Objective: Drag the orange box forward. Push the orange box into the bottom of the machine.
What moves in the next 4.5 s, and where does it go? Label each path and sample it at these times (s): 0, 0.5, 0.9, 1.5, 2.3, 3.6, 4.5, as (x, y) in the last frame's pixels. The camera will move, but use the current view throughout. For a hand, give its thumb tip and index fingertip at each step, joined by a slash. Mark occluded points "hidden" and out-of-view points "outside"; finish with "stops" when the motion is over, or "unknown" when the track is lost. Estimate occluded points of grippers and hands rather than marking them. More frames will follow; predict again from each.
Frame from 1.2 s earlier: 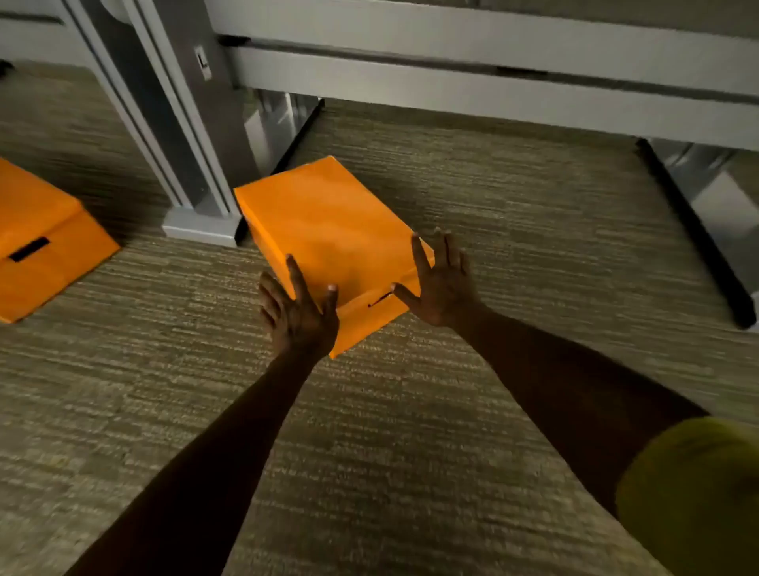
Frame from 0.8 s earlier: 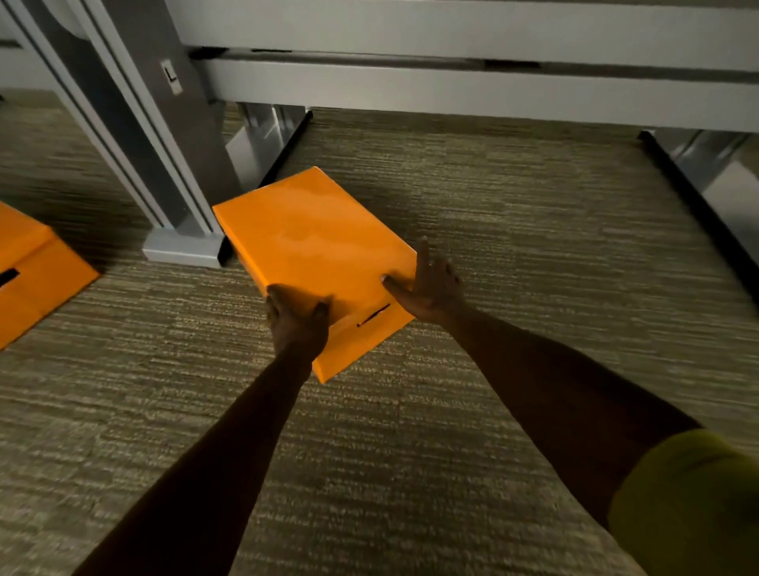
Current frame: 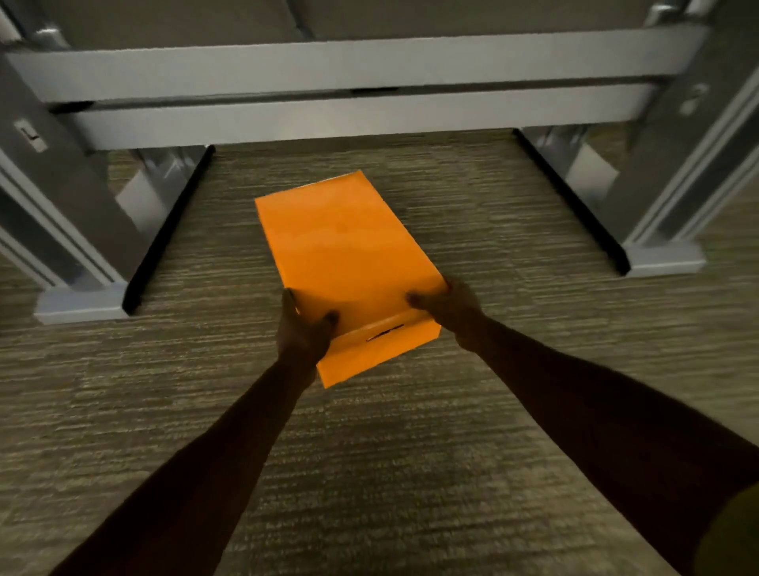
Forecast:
orange box: (347, 271) (511, 275) (557, 274) (580, 246) (585, 228) (592, 215) (596, 217)
left hand: (337, 311)/(293, 286) (475, 304)/(432, 270) (525, 295)/(481, 266) (550, 268)/(509, 245) (586, 292)/(542, 246) (576, 282)/(548, 246) (569, 284)/(551, 243)
right hand: (404, 292)/(430, 279) (557, 314)/(582, 311) (605, 302)/(623, 301) (628, 275)/(650, 274) (606, 290)/(627, 253) (593, 281)/(603, 252) (580, 294)/(590, 258)

